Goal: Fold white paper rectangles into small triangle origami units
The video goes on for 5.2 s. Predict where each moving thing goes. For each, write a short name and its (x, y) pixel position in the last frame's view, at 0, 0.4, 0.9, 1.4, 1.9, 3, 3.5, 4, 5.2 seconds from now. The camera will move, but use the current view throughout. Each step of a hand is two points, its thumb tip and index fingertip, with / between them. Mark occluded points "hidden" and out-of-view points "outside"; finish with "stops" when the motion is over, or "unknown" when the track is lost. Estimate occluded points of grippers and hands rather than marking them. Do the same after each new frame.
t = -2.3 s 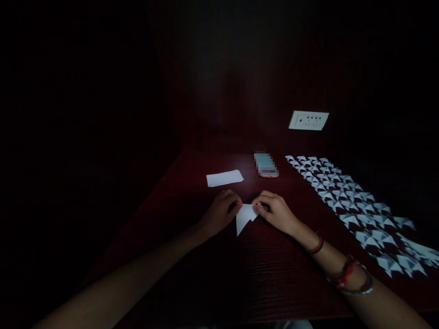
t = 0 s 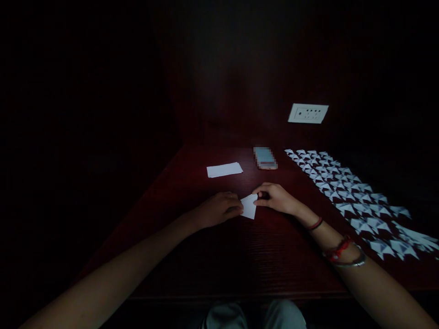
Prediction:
white folded paper: (248, 207) (245, 208) (242, 210) (243, 210) (242, 211) (242, 215) (244, 214) (243, 214) (241, 212)
left hand: (242, 211)/(246, 211) (243, 206)/(245, 197) (240, 206)/(244, 201) (240, 206)/(244, 200) (241, 206)/(244, 204) (237, 213)/(247, 211) (239, 214)/(249, 212) (236, 214)/(247, 208) (236, 210)/(243, 205)
right hand: (256, 204)/(252, 195) (254, 205)/(251, 195) (252, 206)/(248, 197) (253, 205)/(247, 198) (251, 205)/(245, 206) (261, 218)/(253, 220) (256, 213)/(246, 212) (262, 216)/(260, 221) (255, 212)/(252, 215)

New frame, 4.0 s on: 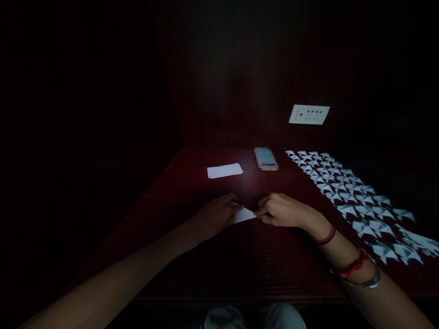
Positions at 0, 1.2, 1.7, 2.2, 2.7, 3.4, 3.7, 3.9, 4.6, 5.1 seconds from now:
white folded paper: (243, 215) (242, 213) (244, 210) (246, 209) (246, 209) (246, 209) (244, 208) (245, 208) (242, 205) (239, 203)
left hand: (236, 215)/(247, 209) (236, 211)/(243, 206) (236, 208)/(242, 203) (241, 213)/(245, 205) (241, 213)/(245, 205) (241, 212)/(245, 205) (240, 212)/(244, 204) (241, 212)/(245, 205) (245, 221)/(249, 206) (246, 226)/(249, 206)
right hand: (263, 217)/(260, 223) (255, 213)/(252, 216) (261, 211)/(262, 213) (248, 201)/(250, 203) (247, 200)/(249, 201) (249, 200)/(250, 202) (251, 200)/(254, 204) (247, 200)/(254, 205) (253, 203)/(255, 206) (258, 204)/(260, 208)

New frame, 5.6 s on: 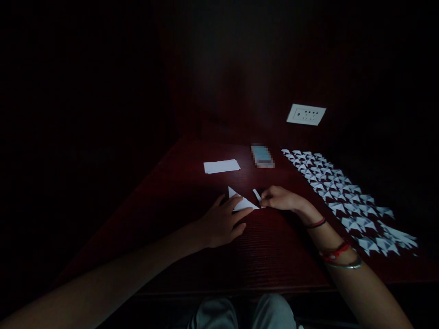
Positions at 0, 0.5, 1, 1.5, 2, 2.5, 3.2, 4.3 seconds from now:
white folded paper: (239, 201) (248, 201) (262, 202) (262, 202) (248, 207) (246, 212) (248, 212) (243, 208)
narrow white paper strip: (257, 195) (288, 202) (396, 225) hidden hidden hidden hidden hidden
left hand: (245, 226)/(253, 209) (263, 225)/(275, 206) (391, 246)/(397, 223) (334, 223)/(338, 205) (234, 203)/(240, 188) (231, 195)/(236, 195) (236, 211)/(242, 206) (239, 191)/(241, 194)
right hand: (263, 205)/(263, 208) (296, 212)/(295, 213) (407, 233)/(403, 234) (359, 210)/(362, 214) (251, 207)/(250, 199) (250, 204)/(249, 202) (252, 215)/(244, 207) (247, 195)/(245, 197)

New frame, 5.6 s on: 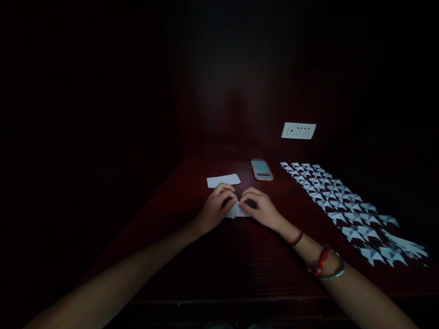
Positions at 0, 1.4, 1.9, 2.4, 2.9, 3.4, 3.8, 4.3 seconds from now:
white folded paper: (237, 211) (245, 200) (252, 203) (250, 215) (247, 215) (245, 221) stops
left hand: (234, 199)/(237, 201) (226, 199)/(228, 202) (224, 195)/(228, 195) (237, 221)/(244, 216) (238, 225)/(246, 219) (237, 225)/(245, 222) (235, 221)/(246, 218) (235, 220)/(246, 219)
right hand: (243, 203)/(241, 204) (255, 190)/(253, 194) (259, 193)/(258, 196) (255, 209)/(255, 208) (253, 214)/(253, 210) (251, 209)/(249, 201) (253, 202)/(250, 194) (253, 209)/(252, 207)

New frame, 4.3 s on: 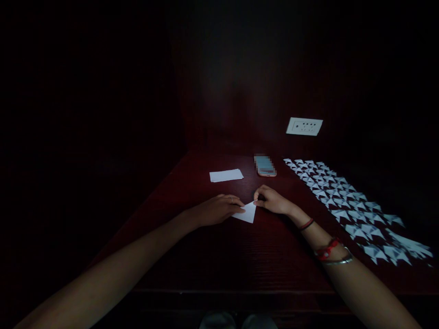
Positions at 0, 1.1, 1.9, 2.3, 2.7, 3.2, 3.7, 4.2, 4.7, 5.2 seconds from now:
white folded paper: (247, 213) (242, 209) (242, 209) (243, 209) (244, 210) (244, 209) (243, 209) (239, 210) (239, 206) (238, 200)
left hand: (237, 213)/(249, 213) (235, 208)/(241, 206) (234, 208)/(245, 205) (234, 208)/(245, 205) (232, 208)/(245, 205) (229, 209)/(244, 204) (233, 210)/(245, 205) (237, 202)/(239, 204) (237, 201)/(240, 203) (235, 196)/(239, 198)
right hand: (255, 203)/(254, 202) (251, 209)/(247, 213) (254, 212)/(247, 217) (256, 203)/(247, 204) (251, 207)/(242, 205) (255, 206)/(253, 210) (248, 205)/(246, 200) (245, 203)/(244, 203) (247, 201)/(245, 203) (249, 197)/(246, 195)

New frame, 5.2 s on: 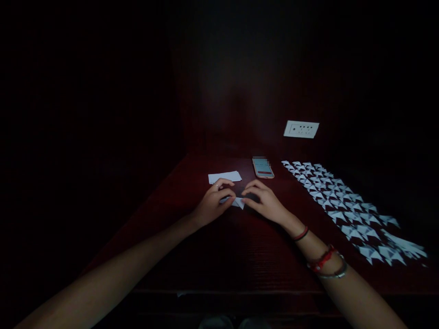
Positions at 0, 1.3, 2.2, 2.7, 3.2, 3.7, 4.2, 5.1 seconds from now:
white folded paper: (236, 202) (246, 205) (247, 206) (245, 211) stops
left hand: (233, 198)/(237, 200) (242, 222)/(247, 213) (239, 222)/(247, 213) (230, 222)/(246, 216) (232, 223)/(247, 215) (229, 222)/(247, 216) (227, 221)/(246, 216) (233, 218)/(246, 215)
right hand: (247, 199)/(244, 197) (251, 204)/(256, 207) (252, 200)/(246, 198) (250, 208)/(241, 206) (247, 209)/(241, 211) (246, 208)/(241, 211) (249, 207)/(243, 210) (253, 207)/(249, 212)

